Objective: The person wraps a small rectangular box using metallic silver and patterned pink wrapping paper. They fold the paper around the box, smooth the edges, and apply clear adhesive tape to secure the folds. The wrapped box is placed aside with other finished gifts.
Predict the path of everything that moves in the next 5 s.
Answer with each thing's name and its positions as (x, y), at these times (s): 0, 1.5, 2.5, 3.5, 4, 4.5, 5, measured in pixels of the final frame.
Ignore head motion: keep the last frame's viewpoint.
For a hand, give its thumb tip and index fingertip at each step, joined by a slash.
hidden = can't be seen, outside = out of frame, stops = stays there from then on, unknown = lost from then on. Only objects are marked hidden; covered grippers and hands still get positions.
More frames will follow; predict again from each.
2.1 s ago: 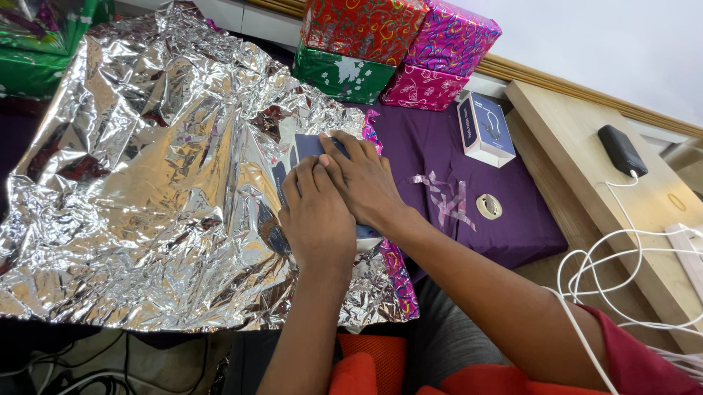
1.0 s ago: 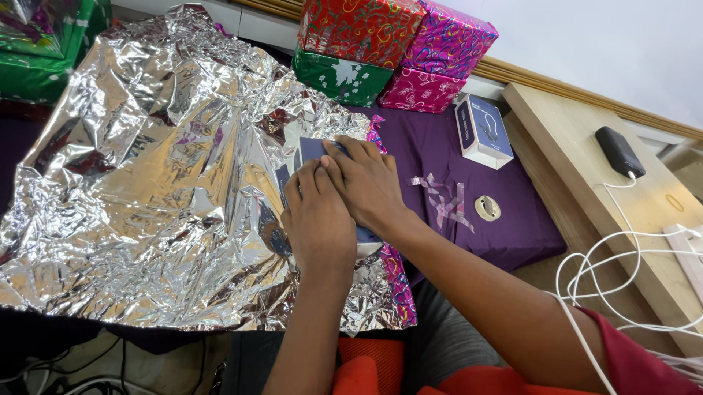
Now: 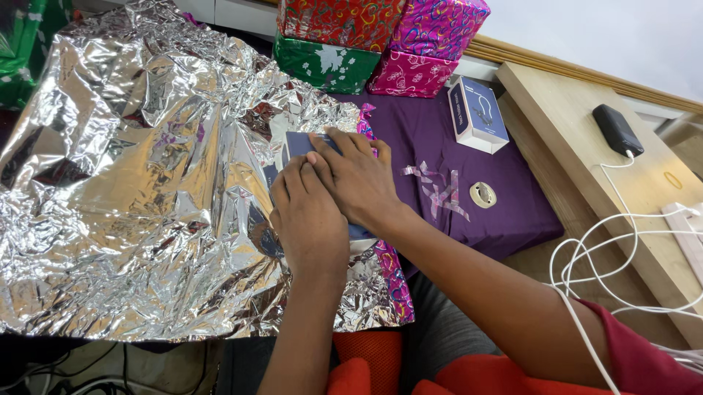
clear tape strip with pink flecks: hidden hidden hidden hidden hidden (357, 132) (421, 120)
left hand: (326, 179)/(309, 161) (329, 180)/(314, 167) (329, 185)/(313, 169) (329, 196)/(315, 173) (330, 195)/(316, 174) (330, 199)/(316, 175) (324, 202)/(312, 173)
right hand: (314, 160)/(314, 136) (320, 161)/(331, 140) (319, 168)/(317, 141) (328, 140)/(330, 121) (329, 143)/(327, 137) (365, 125)/(359, 117) (445, 110)/(443, 108)

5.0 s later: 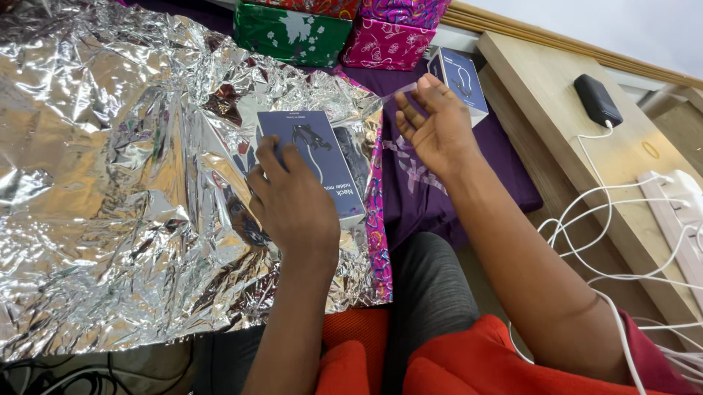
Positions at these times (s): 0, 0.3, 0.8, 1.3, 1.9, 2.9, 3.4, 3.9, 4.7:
blue and white neck holder mount box: (308, 168) (308, 164) (316, 171) (301, 171) (301, 171) (301, 171) (301, 172) (269, 147) (269, 153)
silver and pink wrapping paper sheet: (165, 181) (165, 181) (165, 181) (184, 186) (208, 197) (193, 198) (140, 197) stops
clear tape strip with pink flecks: (404, 90) (442, 58) (382, 92) (405, 84) (446, 112) (419, 147) stops
left hand: (304, 181)/(289, 149) (303, 179)/(287, 144) (360, 160)/(341, 129) (355, 118)/(348, 120) (347, 122)/(336, 127) (347, 118)/(337, 129) (378, 226)/(348, 174) (296, 180)/(292, 152) (294, 183)/(277, 143)
right hand: (429, 80)/(427, 78) (451, 62)/(455, 51) (378, 100)/(385, 91) (422, 83)/(411, 77) (453, 114)/(448, 115) (427, 131)/(416, 112) (354, 150)/(363, 166) (379, 138)/(375, 127) (309, 188)/(307, 173)

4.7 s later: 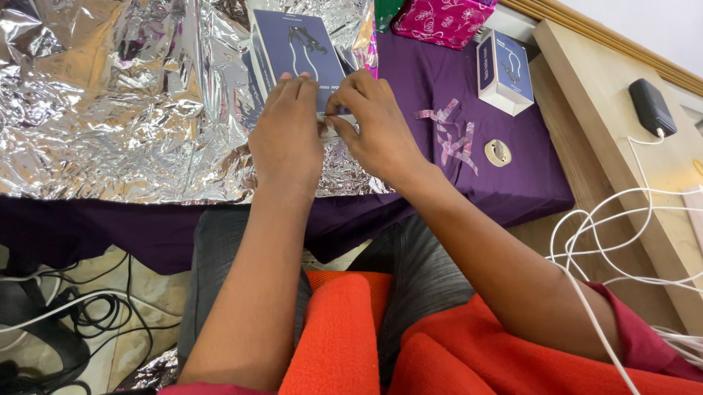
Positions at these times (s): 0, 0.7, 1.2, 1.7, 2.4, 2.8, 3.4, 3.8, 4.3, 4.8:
left hand: (319, 121)/(309, 77) (315, 129)/(312, 82) (313, 131)/(311, 94) (315, 134)/(311, 96) (315, 138)/(313, 101) stops

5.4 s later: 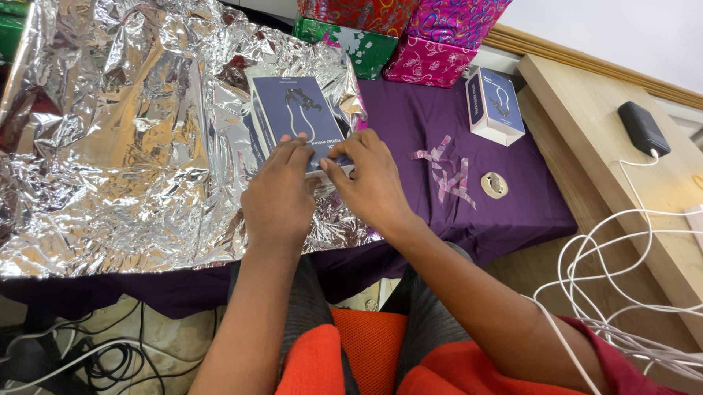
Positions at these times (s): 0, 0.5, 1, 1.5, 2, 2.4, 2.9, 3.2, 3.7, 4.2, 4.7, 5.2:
clear tape strip with pink flecks: hidden hidden hidden hidden (345, 161) (350, 159) (356, 157) (378, 149) (408, 142) (408, 151) (405, 154) (400, 159)
left hand: (311, 178)/(309, 151) (303, 175)/(307, 150) (313, 181)/(312, 153) (312, 179)/(313, 152) (311, 179)/(314, 153) (313, 175)/(315, 149) (314, 179)/(314, 151) (313, 181)/(313, 151) (310, 177)/(311, 147) (308, 174)/(312, 146) (300, 175)/(307, 147) (327, 178)/(311, 141)
right hand: (326, 164)/(335, 156) (332, 158)/(336, 155) (335, 161)/(341, 155) (339, 163)/(343, 159) (349, 156)/(350, 153) (334, 166)/(344, 152) (355, 150)/(360, 151) (391, 139)/(382, 144) (437, 124)/(417, 135) (416, 145)/(416, 139) (413, 150)/(419, 144) (410, 154)/(416, 145)

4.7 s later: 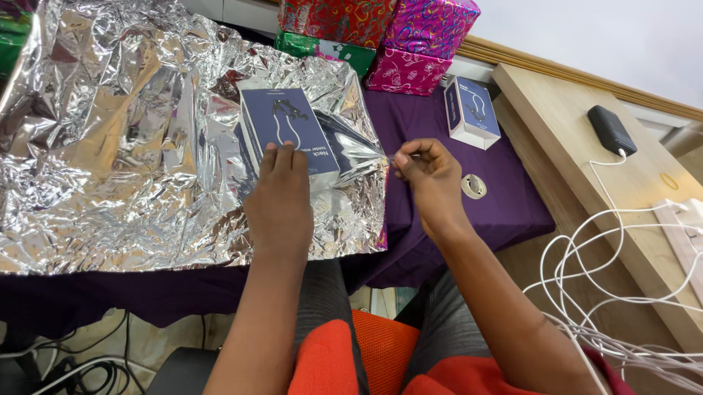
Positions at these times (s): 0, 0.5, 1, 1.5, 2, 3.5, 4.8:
blue and white neck holder mount box: (287, 135) (279, 139) (295, 137) (293, 134) (281, 133) (293, 139) (333, 100)
silver and pink wrapping paper sheet: (181, 145) (181, 145) (193, 146) (183, 170) (182, 197) (217, 168) (217, 168)
clear tape strip with pink flecks: (391, 160) (387, 165) (383, 160) (375, 163) (466, 171) hidden hidden
left hand: (289, 183)/(295, 155) (316, 185)/(299, 150) (378, 192)/(354, 156) (361, 183)/(340, 156) (349, 165)/(337, 165) (303, 183)/(278, 156) (266, 134)/(219, 114)
right hand: (399, 156)/(405, 150) (396, 160)/(402, 151) (397, 155)/(400, 142) (388, 158)/(386, 138) (479, 159)/(476, 160) (343, 153)/(346, 130) (422, 110)/(348, 138)

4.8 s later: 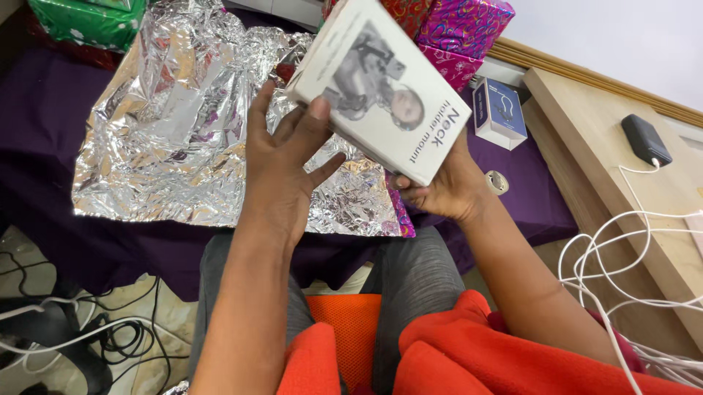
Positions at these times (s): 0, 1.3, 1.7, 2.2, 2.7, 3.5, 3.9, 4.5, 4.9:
blue and white neck holder mount box: (379, 88) (504, 95) (560, 129) (551, 108) (534, 112) (537, 132) (536, 131) (530, 124) (530, 124)
blue and white neck holder mount box: (500, 113) (500, 113) (500, 113) (503, 108) (485, 92) (516, 84) (529, 76) (468, 63) (316, 85)
left hand: (320, 113)/(270, 93) (500, 146)/(428, 111) (499, 141)/(467, 124) (502, 123)/(474, 115) (491, 106)/(465, 118) (500, 84)/(482, 93) (498, 80)/(481, 88) (326, 83)/(329, 85) (257, 127)/(268, 126)
right hand: (462, 105)/(386, 127) (528, 147)/(505, 141) (584, 171)/(557, 165) (553, 154)/(534, 144) (541, 154)/(512, 146) (540, 161)/(546, 168) (591, 112)/(537, 111) (523, 100)/(477, 96) (395, 98)/(357, 115)

